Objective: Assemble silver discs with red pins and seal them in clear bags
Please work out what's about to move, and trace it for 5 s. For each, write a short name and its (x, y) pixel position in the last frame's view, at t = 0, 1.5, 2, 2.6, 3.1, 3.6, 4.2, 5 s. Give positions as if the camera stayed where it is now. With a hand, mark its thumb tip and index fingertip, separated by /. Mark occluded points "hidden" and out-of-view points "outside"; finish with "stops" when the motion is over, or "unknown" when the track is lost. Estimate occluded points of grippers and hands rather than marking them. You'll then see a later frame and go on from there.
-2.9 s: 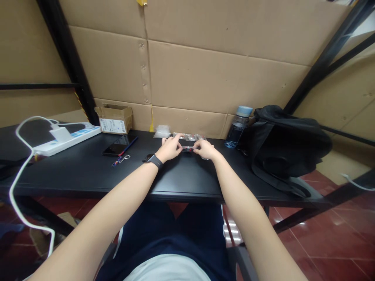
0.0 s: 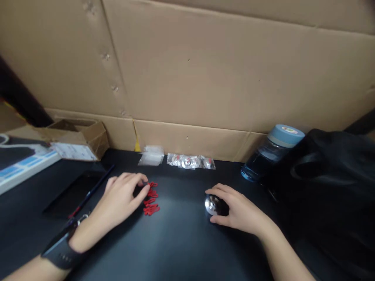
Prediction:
silver disc: (213, 205) (213, 205) (213, 205) (213, 205) (205, 195) (204, 193) (181, 198) (166, 212)
red pin: hidden hidden hidden hidden hidden (157, 208) (166, 197) (168, 203)
left hand: (148, 188)/(148, 185) outside unknown
right hand: (213, 222)/(206, 195) (200, 195)/(198, 180) (199, 198)/(198, 180) (201, 196)/(198, 181) (206, 199)/(201, 185) (204, 198)/(201, 186) (181, 206)/(181, 190) (166, 224)/(169, 208)

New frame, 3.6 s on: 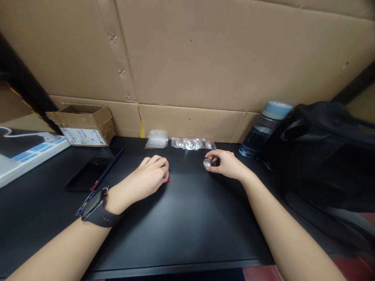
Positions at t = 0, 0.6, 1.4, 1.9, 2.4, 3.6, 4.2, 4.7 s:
silver disc: (209, 162) (191, 162) (180, 169) (180, 169) (180, 167) (187, 179) stops
red pin: (168, 180) (175, 169) (179, 170) (179, 172) (182, 168) (188, 175) stops
left hand: (167, 177)/(165, 181) (175, 170)/(175, 169) (178, 169)/(181, 169) (178, 169)/(180, 171) (176, 165)/(179, 168) (161, 166)/(161, 166) (161, 175)/(160, 175) (163, 168)/(162, 169)
right hand: (209, 169)/(206, 159) (191, 171)/(190, 158) (181, 180)/(183, 166) (180, 182)/(183, 166) (188, 168)/(188, 159) (194, 171)/(189, 165) (211, 169)/(207, 162) (207, 167)/(205, 154)

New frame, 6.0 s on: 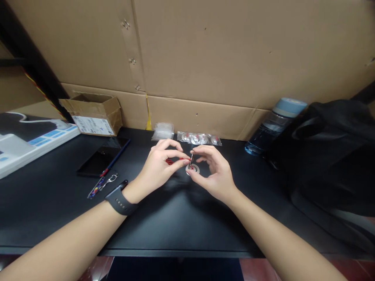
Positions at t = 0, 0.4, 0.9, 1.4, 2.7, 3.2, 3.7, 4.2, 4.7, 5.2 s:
silver disc: (191, 160) (194, 159) (193, 158) (193, 158) (187, 159) (190, 162) (186, 167) (183, 175) (184, 185) (183, 184)
red pin: (189, 160) (192, 161) (191, 159) (190, 158) (185, 159) (189, 162) (190, 165) (188, 173) (187, 183) (185, 183)
left hand: (188, 159)/(189, 160) (188, 159)/(190, 160) (187, 159)/(189, 158) (186, 158)/(189, 157) (183, 157)/(185, 158) (186, 160)/(187, 161) (189, 173)/(193, 164) (187, 174)/(189, 177) (169, 152)/(167, 148) (169, 148)/(168, 143)
right hand: (190, 170)/(194, 153) (190, 171)/(197, 151) (190, 172)/(197, 152) (190, 173)/(196, 152) (189, 165)/(190, 162) (191, 163)/(189, 164) (194, 166)/(193, 167) (192, 174)/(191, 176) (190, 185)/(190, 185) (188, 185)/(185, 185)

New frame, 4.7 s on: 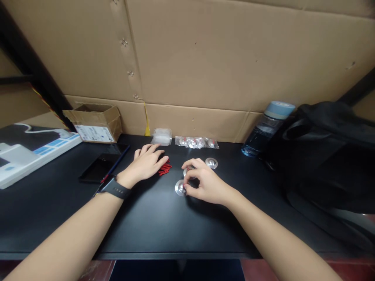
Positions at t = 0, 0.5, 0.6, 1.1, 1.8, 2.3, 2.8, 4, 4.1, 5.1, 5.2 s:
silver disc: (187, 173) (187, 173) (187, 173) (187, 173) (190, 173) (189, 175) (193, 175) (190, 160) stops
silver disc: (181, 187) (181, 187) (180, 187) (179, 190) (183, 189) (179, 190) (181, 191) (187, 159) stops
red pin: hidden hidden hidden hidden (191, 170) (190, 174) (194, 172) (192, 160) stops
red pin: (184, 186) (182, 186) (182, 186) (180, 189) (183, 189) (176, 190) (180, 188) (181, 158) (181, 158) (183, 160) (183, 161)
clear plastic bag: hidden hidden hidden (169, 146) (184, 153) stops
left hand: (167, 156)/(166, 152) (167, 152)/(167, 148) (168, 153)/(166, 148) (173, 159)/(173, 152) (192, 197)/(186, 193) (180, 186)/(180, 192) (182, 184)/(183, 190) (182, 160)/(182, 160) stops
right hand: (187, 187)/(187, 188) (185, 187)/(183, 187) (184, 188)/(182, 187) (182, 188)/(179, 190) (192, 176)/(189, 169) (191, 176)/(188, 176) (198, 173)/(194, 176) (194, 160)/(193, 162) (193, 160)/(194, 162) (190, 165)/(186, 151) (190, 165)/(186, 153)

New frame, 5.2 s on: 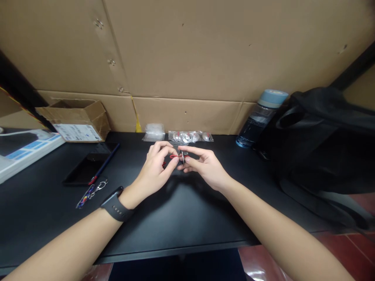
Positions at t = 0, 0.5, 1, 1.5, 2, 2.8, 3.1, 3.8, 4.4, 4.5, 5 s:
silver disc: (183, 157) (188, 155) (188, 154) (188, 157) (189, 160) (189, 162) (192, 164) (193, 167) (188, 161) (188, 159) (179, 153)
silver disc: (182, 157) (187, 155) (186, 154) (186, 157) (188, 160) (188, 162) (191, 165) (193, 167) (187, 162) (187, 160) (179, 154)
red pin: (186, 158) (191, 155) (192, 153) (191, 156) (193, 159) (194, 160) (197, 161) (196, 164) (191, 159) (190, 158) (180, 154)
red pin: (176, 157) (180, 157) (181, 155) (182, 159) (182, 162) hidden hidden hidden hidden hidden hidden
clear plastic bag: (178, 148) (178, 148) (178, 148) (177, 148) (181, 157) (179, 157) (179, 156) (181, 156) (180, 156) (180, 156) (183, 160)
left hand: (176, 158)/(177, 157) (172, 156)/(172, 153) (171, 161)/(172, 156) (175, 165)/(178, 157) (178, 171)/(181, 170) (181, 176)/(186, 173) (180, 178)/(186, 175) (178, 175)/(188, 174) (180, 177)/(191, 173) (179, 177)/(191, 174) (177, 178)/(189, 179)
right hand: (183, 160)/(178, 148) (188, 163)/(185, 147) (188, 162)/(183, 147) (189, 165)/(182, 152) (188, 169)/(182, 154) (192, 170)/(187, 162) (194, 171)/(189, 163) (193, 173)/(190, 165) (192, 165)/(188, 158) (191, 163)/(189, 155) (186, 156)/(185, 149)

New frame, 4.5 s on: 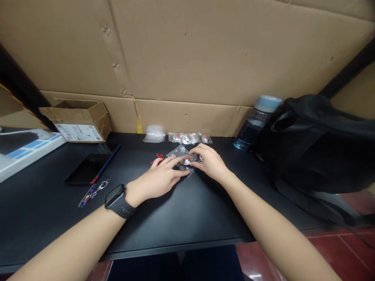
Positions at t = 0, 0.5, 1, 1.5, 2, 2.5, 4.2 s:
silver disc: (187, 160) (179, 154) (181, 156) (181, 155) (184, 158) (181, 156) (204, 145)
silver disc: (187, 161) (179, 155) (181, 157) (181, 156) (183, 159) hidden hidden
red pin: (190, 158) (180, 155) (181, 156) (181, 155) (185, 158) hidden hidden
clear plastic bag: (180, 157) (183, 161) (185, 165) (180, 157) (183, 155) (180, 156) (204, 144)
left hand: (180, 177)/(191, 174) (177, 178)/(189, 179) (170, 168)/(185, 159) (175, 162)/(182, 160) (170, 157)/(180, 153) (172, 161)/(179, 157) (156, 150)/(160, 149)
right hand: (191, 163)/(189, 156) (186, 157)/(185, 150) (194, 162)/(188, 156) (187, 167)/(183, 162) (191, 157)/(186, 147) (188, 157)/(183, 157) unknown

